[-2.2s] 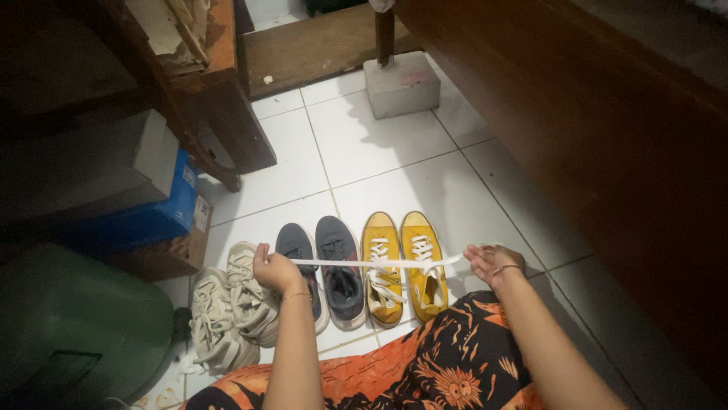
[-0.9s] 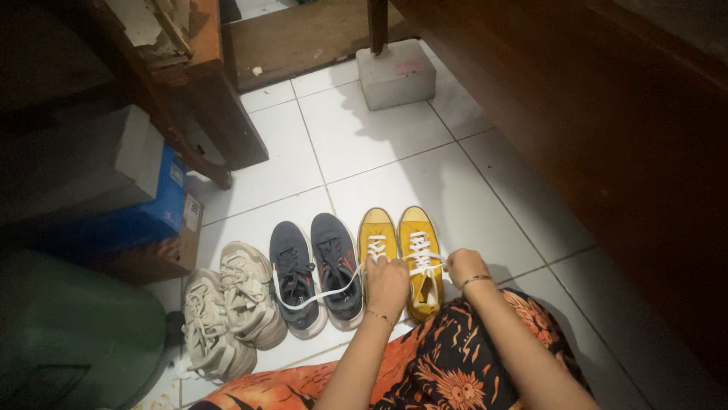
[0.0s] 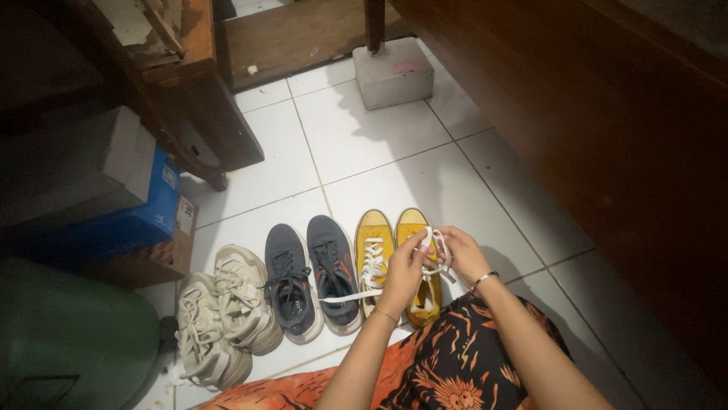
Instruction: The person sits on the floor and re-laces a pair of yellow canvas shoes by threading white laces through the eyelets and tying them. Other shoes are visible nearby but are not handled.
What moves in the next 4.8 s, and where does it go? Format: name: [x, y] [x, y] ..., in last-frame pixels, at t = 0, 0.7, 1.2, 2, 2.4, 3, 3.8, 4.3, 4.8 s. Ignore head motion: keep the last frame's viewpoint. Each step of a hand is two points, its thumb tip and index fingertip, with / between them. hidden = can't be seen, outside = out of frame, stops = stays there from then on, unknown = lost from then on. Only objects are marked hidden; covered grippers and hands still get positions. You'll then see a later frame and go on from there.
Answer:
left hand: [424, 249]/[427, 231] [425, 249]/[422, 251] [405, 248]/[400, 232] [395, 243]/[395, 245] [350, 257]/[352, 261] [395, 227]/[398, 236] [413, 256]/[405, 252] [416, 272]/[413, 263] [419, 257]/[416, 245]
right hand: [444, 237]/[433, 237] [432, 242]/[425, 241] [428, 253]/[427, 245] [438, 246]/[440, 241] [465, 254]/[467, 252] [452, 228]/[448, 231] [434, 254]/[437, 255] [426, 279]/[436, 265] [441, 249]/[437, 242]

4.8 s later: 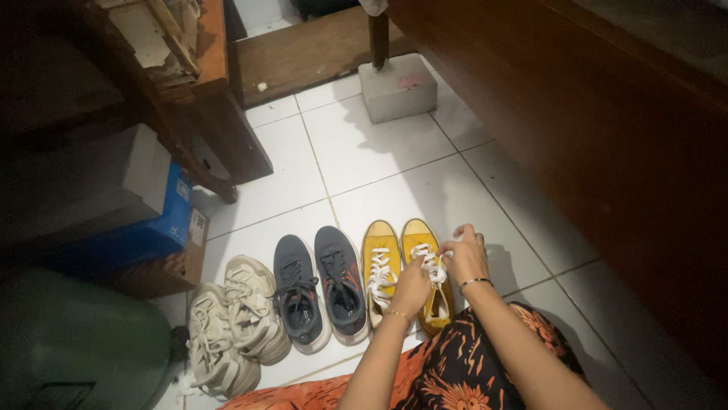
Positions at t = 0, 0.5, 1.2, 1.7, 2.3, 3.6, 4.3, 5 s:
yellow canvas shoe with white laces: [427, 274] [428, 271] [423, 261] [417, 250] [407, 254] [415, 256] [410, 247] [410, 247]
yellow canvas shoe with white laces: [382, 276] [382, 276] [382, 265] [379, 255] [369, 264] [369, 264] [370, 261] [373, 259]
left hand: [424, 268]/[421, 257] [430, 273]/[416, 257] [392, 289]/[387, 274] [400, 274]/[391, 247] [317, 292]/[287, 274] [359, 274]/[343, 255] [357, 249]/[359, 250] [374, 262]/[362, 265]
right hand: [446, 261]/[441, 254] [437, 275]/[435, 267] [437, 270]/[430, 260] [421, 259]/[425, 246] [330, 332]/[325, 299] [398, 253]/[393, 250] [385, 255]/[382, 253] [395, 262]/[399, 244]

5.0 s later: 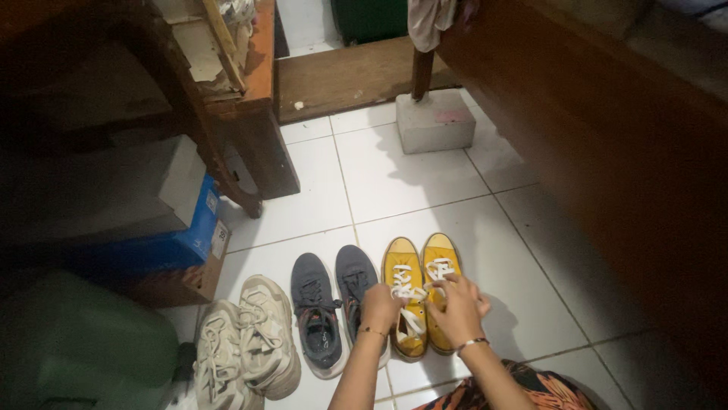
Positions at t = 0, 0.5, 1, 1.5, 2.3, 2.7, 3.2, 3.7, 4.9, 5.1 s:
left hand: [404, 300]/[391, 301] [383, 270]/[381, 259] [400, 278]/[395, 277] [394, 296]/[393, 291] [406, 297]/[403, 291] [352, 282]/[344, 278] [311, 323]/[302, 305] [266, 327]/[262, 297] [226, 373]/[205, 348] [229, 365]/[206, 336]
right hand: [429, 305]/[435, 285] [442, 293]/[438, 283] [416, 308]/[417, 292] [421, 303]/[421, 286] [461, 305]/[457, 298] [445, 298]/[458, 273] [379, 354]/[372, 345] [342, 388]/[338, 348] [276, 374]/[270, 360] [298, 390]/[268, 361]

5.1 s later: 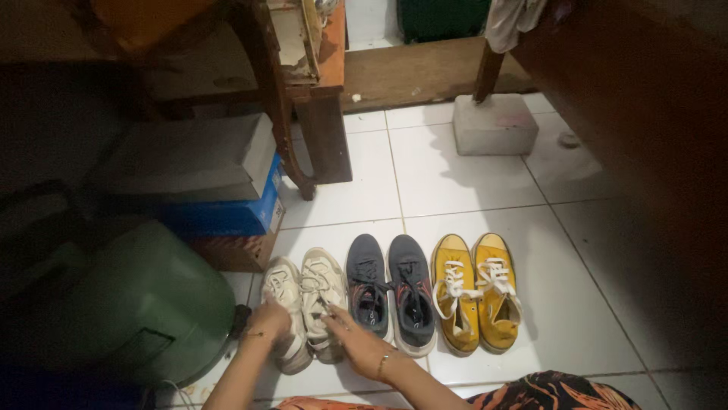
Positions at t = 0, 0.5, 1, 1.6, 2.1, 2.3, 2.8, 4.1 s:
left hand: [284, 323]/[265, 295] [384, 301]/[369, 275] [387, 323]/[380, 283] [423, 324]/[392, 279] [427, 326]/[400, 281] [409, 313]/[368, 282] [418, 312]/[382, 276] [425, 303]/[409, 278]
right hand: [352, 350]/[328, 321] [481, 303]/[501, 282] [481, 305]/[493, 282] [457, 313]/[473, 277] [451, 320]/[464, 281] [455, 309]/[477, 273] [443, 304]/[460, 269] [457, 309]/[460, 284]

